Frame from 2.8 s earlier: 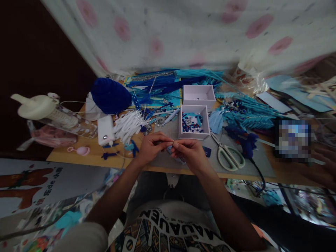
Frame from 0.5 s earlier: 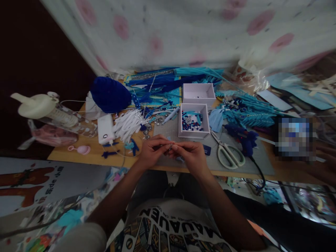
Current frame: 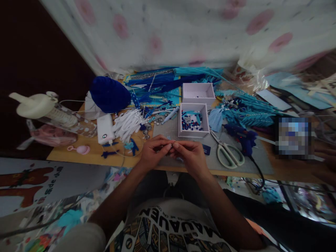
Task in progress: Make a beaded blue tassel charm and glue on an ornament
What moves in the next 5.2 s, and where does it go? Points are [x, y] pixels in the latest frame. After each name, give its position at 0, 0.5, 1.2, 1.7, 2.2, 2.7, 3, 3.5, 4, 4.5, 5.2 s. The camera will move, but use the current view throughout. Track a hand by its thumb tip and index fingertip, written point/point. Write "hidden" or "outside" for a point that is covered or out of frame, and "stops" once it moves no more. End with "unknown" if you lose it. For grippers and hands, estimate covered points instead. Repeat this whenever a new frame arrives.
left hand: [170, 146]/[175, 142] [172, 144]/[175, 144] [172, 142]/[176, 145] [172, 143]/[173, 144] [167, 140]/[169, 142] [172, 138]/[170, 144] stops
right hand: [173, 144]/[171, 144] [173, 145]/[171, 145] [175, 144]/[173, 145] [173, 144]/[171, 147] [172, 144]/[170, 137] [175, 142]/[169, 142] [176, 140]/[171, 142] [176, 142]/[171, 142] [176, 145]/[170, 144] stops

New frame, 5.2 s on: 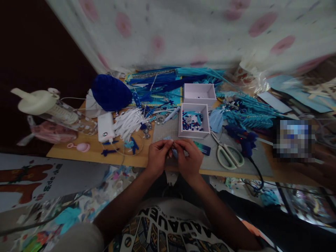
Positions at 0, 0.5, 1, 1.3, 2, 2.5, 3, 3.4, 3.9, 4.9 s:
right hand: [177, 143]/[172, 144] [175, 145]/[171, 145] [175, 143]/[173, 142] [176, 141]/[175, 142] [178, 142]/[176, 144] [178, 141]/[176, 144] [177, 143]/[175, 145] [178, 141]/[177, 144] [178, 142]/[176, 144] [181, 142]/[180, 143]

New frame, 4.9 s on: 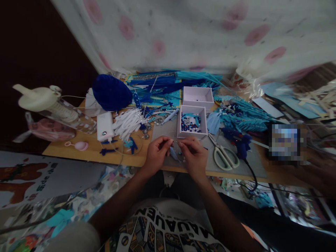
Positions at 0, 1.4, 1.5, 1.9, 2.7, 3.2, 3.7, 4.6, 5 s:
light blue beaded tassel charm: [174, 152] [177, 154] [176, 154] [179, 154] [179, 155] [179, 156] [181, 157] stops
left hand: [174, 140]/[173, 145] [177, 144]/[177, 148] [175, 140]/[173, 144] [183, 143]/[178, 144] [183, 141]/[178, 142] [183, 141]/[178, 142] [187, 146]/[185, 148] stops
right hand: [180, 143]/[178, 144] [178, 149]/[178, 142] [179, 147]/[180, 141] [182, 145]/[182, 142] [183, 149]/[183, 143] [184, 150]/[182, 147] [191, 143]/[188, 147] [201, 151]/[198, 145] [218, 151]/[219, 146]

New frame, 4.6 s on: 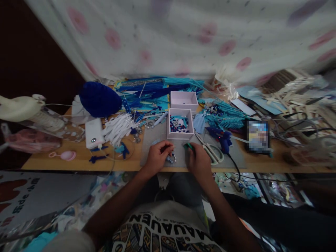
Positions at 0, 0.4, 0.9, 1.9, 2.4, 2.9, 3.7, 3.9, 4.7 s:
white-handled scissors: [210, 150] [206, 146] [207, 155] [187, 157] [188, 154] [177, 154] stops
right hand: [190, 149]/[187, 144] [205, 148]/[206, 143] [211, 161]/[212, 154] [179, 163]/[183, 151] [183, 159]/[185, 148] [176, 158]/[177, 149] [178, 158]/[177, 149] [178, 158]/[178, 149] [178, 161]/[178, 148]

